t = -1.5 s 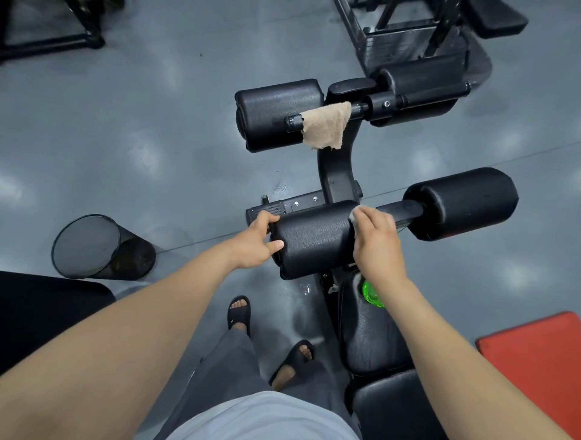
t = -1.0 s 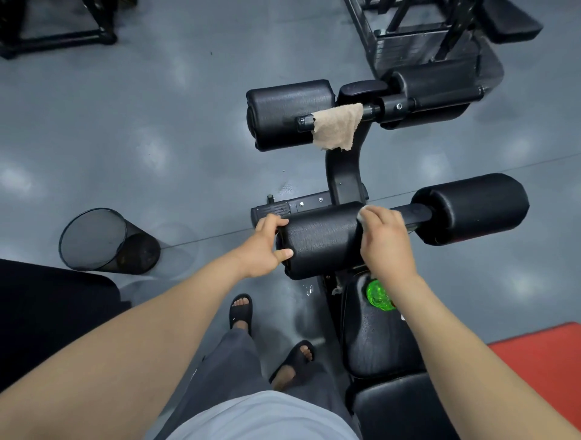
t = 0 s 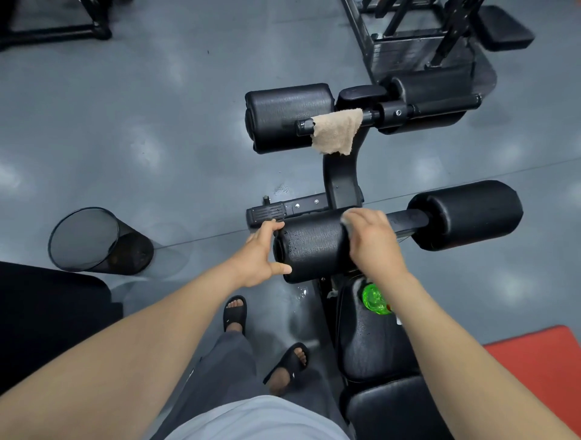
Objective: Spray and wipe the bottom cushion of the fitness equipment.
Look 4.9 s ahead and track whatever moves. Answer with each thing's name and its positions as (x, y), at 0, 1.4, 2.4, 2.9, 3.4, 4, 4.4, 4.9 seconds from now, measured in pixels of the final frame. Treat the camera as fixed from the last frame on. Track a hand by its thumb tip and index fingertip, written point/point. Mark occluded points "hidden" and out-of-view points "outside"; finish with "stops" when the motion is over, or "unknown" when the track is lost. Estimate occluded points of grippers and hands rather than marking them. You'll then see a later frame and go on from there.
pale green cloth: (346, 220) (288, 240) (289, 234) (287, 234) (328, 233) (365, 229) (354, 231) (339, 220)
left hand: (289, 269)/(280, 225) (260, 262)/(275, 223) (251, 269)/(274, 240) (254, 262)/(270, 225) (300, 241)/(280, 225) (305, 255)/(281, 232) (305, 258)/(280, 230) (306, 262)/(279, 231)
right hand: (358, 230)/(348, 222) (302, 265)/(285, 249) (300, 255)/(287, 242) (299, 257)/(286, 244) (341, 255)/(326, 236) (370, 249)/(362, 240) (356, 253)/(347, 239) (349, 244)/(335, 233)

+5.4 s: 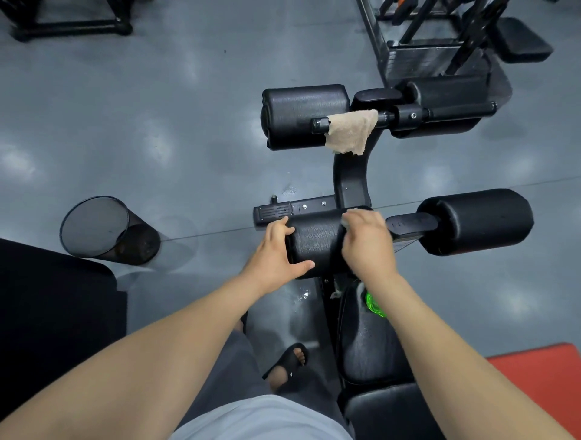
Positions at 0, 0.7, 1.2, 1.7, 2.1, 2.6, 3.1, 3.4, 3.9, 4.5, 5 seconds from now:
pale green cloth: (346, 220) (301, 227) (326, 233) (294, 230) (296, 233) (308, 223) (311, 224) (344, 220) (288, 242) (315, 229) (331, 222)
left hand: (312, 263)/(289, 228) (301, 267)/(286, 213) (303, 275)/(285, 217) (279, 265)/(287, 228) (254, 249)/(283, 221) (254, 250)/(284, 223) (253, 261)/(288, 240) (259, 256)/(286, 233) (262, 247)/(286, 220) (275, 252)/(287, 232) (303, 257)/(290, 240)
right hand: (358, 238)/(345, 226) (310, 252)/(299, 240) (339, 258)/(324, 245) (305, 261)/(291, 248) (307, 259)/(293, 245) (319, 239)/(308, 228) (319, 240)/(308, 231) (356, 235)/(345, 222) (304, 269)/(288, 253) (327, 252)/(314, 236) (346, 247)/(334, 231)

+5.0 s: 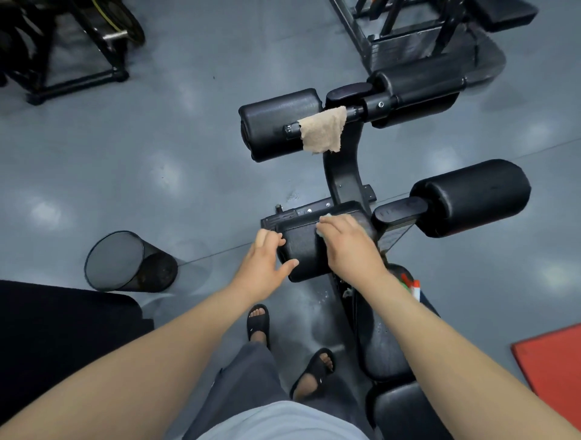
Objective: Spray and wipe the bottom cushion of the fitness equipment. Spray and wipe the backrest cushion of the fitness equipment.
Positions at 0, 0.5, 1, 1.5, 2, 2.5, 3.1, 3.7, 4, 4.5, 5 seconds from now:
pale green cloth: (323, 221) (296, 224) (357, 229) (343, 222) (338, 224) (329, 240) (329, 240) (329, 240) (329, 240) (329, 240) hidden
beige cloth: (322, 130) (322, 130) (322, 130) (322, 130) (322, 130) (325, 126) (339, 123) (375, 244) (365, 247) (412, 262) (425, 242)
green spray bottle: (409, 287) (409, 287) (409, 287) (409, 287) (409, 287) (409, 287) (409, 287) (409, 287) (406, 294) (470, 311) (504, 309)
black padded roller: (328, 240) (329, 241) (330, 246) (372, 251) stops
left hand: (295, 259)/(281, 245) (295, 264)/(282, 244) (320, 232)/(318, 214) (335, 199)/(327, 209) (314, 204)/(318, 211) (316, 156)/(321, 152) (326, 112)/(329, 122) (414, 222)/(392, 223) (407, 226)/(393, 226) (482, 264)/(482, 256) (498, 227)/(498, 220)
right hand: (336, 243)/(322, 229) (307, 246)/(297, 232) (363, 214)/(362, 219) (365, 214)/(370, 232) (372, 211)/(361, 217) (373, 218)/(371, 214) (413, 249)/(406, 245) (406, 298)/(425, 297) (418, 297)/(420, 301) (482, 279)/(474, 290) (501, 259)/(496, 258)

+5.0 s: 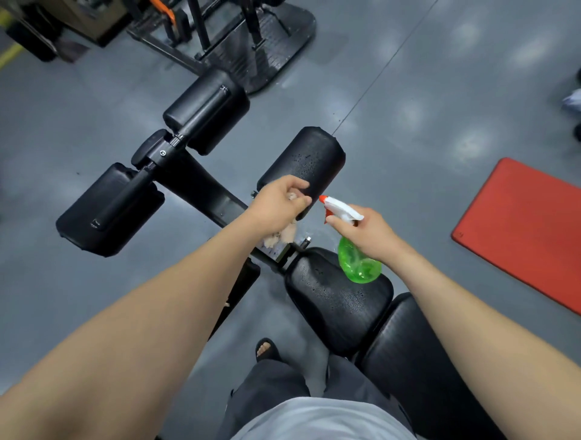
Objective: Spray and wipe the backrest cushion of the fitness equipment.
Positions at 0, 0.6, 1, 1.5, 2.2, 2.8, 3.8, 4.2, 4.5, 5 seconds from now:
beige cloth: (281, 234) (268, 236) (267, 236) (269, 237) (262, 231) (261, 233) hidden hidden hidden hidden
green spray bottle: (358, 254) (374, 234) (382, 230) (368, 250) (374, 249) (380, 233) (383, 233) (372, 244) (377, 231) (369, 238)
left hand: (307, 197)/(308, 189) (282, 192)/(259, 177) (272, 195)/(266, 179) (272, 195)/(267, 181) (272, 187)/(266, 181) (278, 186)/(261, 181) (282, 189)/(258, 181) (283, 191)/(257, 181) (280, 187)/(257, 184) (280, 187)/(254, 184)
right hand: (329, 218)/(329, 218) (349, 191)/(355, 198) (353, 181)/(352, 186) (337, 202)/(345, 208) (342, 203)/(352, 206) (357, 182)/(364, 189) (356, 182)/(356, 191) (339, 198)/(349, 203) (356, 181)/(363, 187) (347, 188)/(353, 190)

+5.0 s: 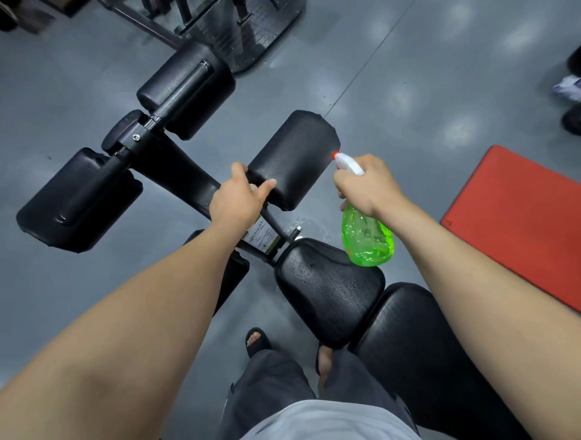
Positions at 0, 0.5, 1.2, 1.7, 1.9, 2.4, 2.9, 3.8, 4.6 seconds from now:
beige cloth: hidden hidden (279, 265) (281, 260) (284, 260) (293, 256) (305, 236) (311, 226) (339, 152)
green spray bottle: (367, 233) (362, 252) (348, 280) (327, 278) stops
left hand: (270, 176)/(242, 173) (273, 179)/(246, 171) (290, 234)/(286, 240) (283, 245)/(282, 252) (283, 242)/(285, 249) (295, 241)/(295, 242) (283, 234)/(293, 228) (285, 185)/(307, 201) (270, 171)/(260, 166)
right hand: (344, 178)/(351, 181) (333, 205)/(339, 213) (334, 254)/(345, 265) (333, 280)/(339, 284) (327, 286)/(337, 283) (304, 248)/(310, 253) (325, 211)/(327, 217) (303, 213)/(305, 209) (346, 143)/(339, 144)

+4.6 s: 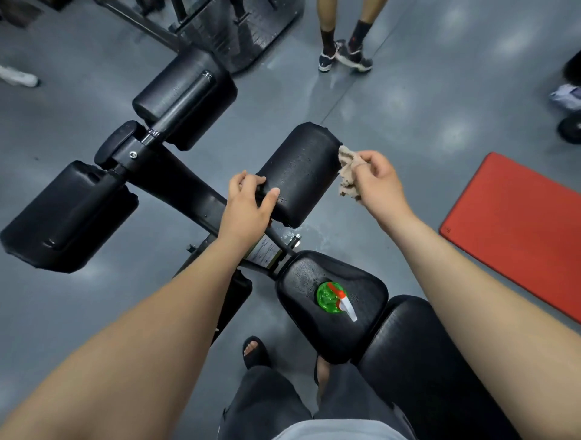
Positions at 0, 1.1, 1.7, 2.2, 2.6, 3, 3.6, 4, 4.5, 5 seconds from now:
beige cloth: (350, 172) (311, 132) (306, 131) (266, 191) (305, 151) (292, 156) (300, 136) (296, 145) (287, 162) (302, 145)
black padded roller: (300, 173) (293, 172) (293, 173) (296, 169) (293, 174) (296, 172) (288, 174) stops
left hand: (276, 190)/(265, 183) (293, 203)/(263, 179) (283, 193)/(255, 171) (237, 189)/(238, 174) (248, 186)/(249, 182) (249, 185)/(247, 181) (251, 185)/(242, 176) (253, 185)/(248, 179) (249, 187)/(249, 181) (249, 187)/(249, 184)
right hand: (357, 163)/(350, 164) (321, 147)/(310, 146) (319, 141)/(307, 138) (291, 202)/(266, 193) (309, 160)/(307, 154) (303, 167)/(295, 157) (318, 151)/(301, 144) (319, 157)/(297, 149) (310, 178)/(290, 167) (323, 161)/(303, 144)

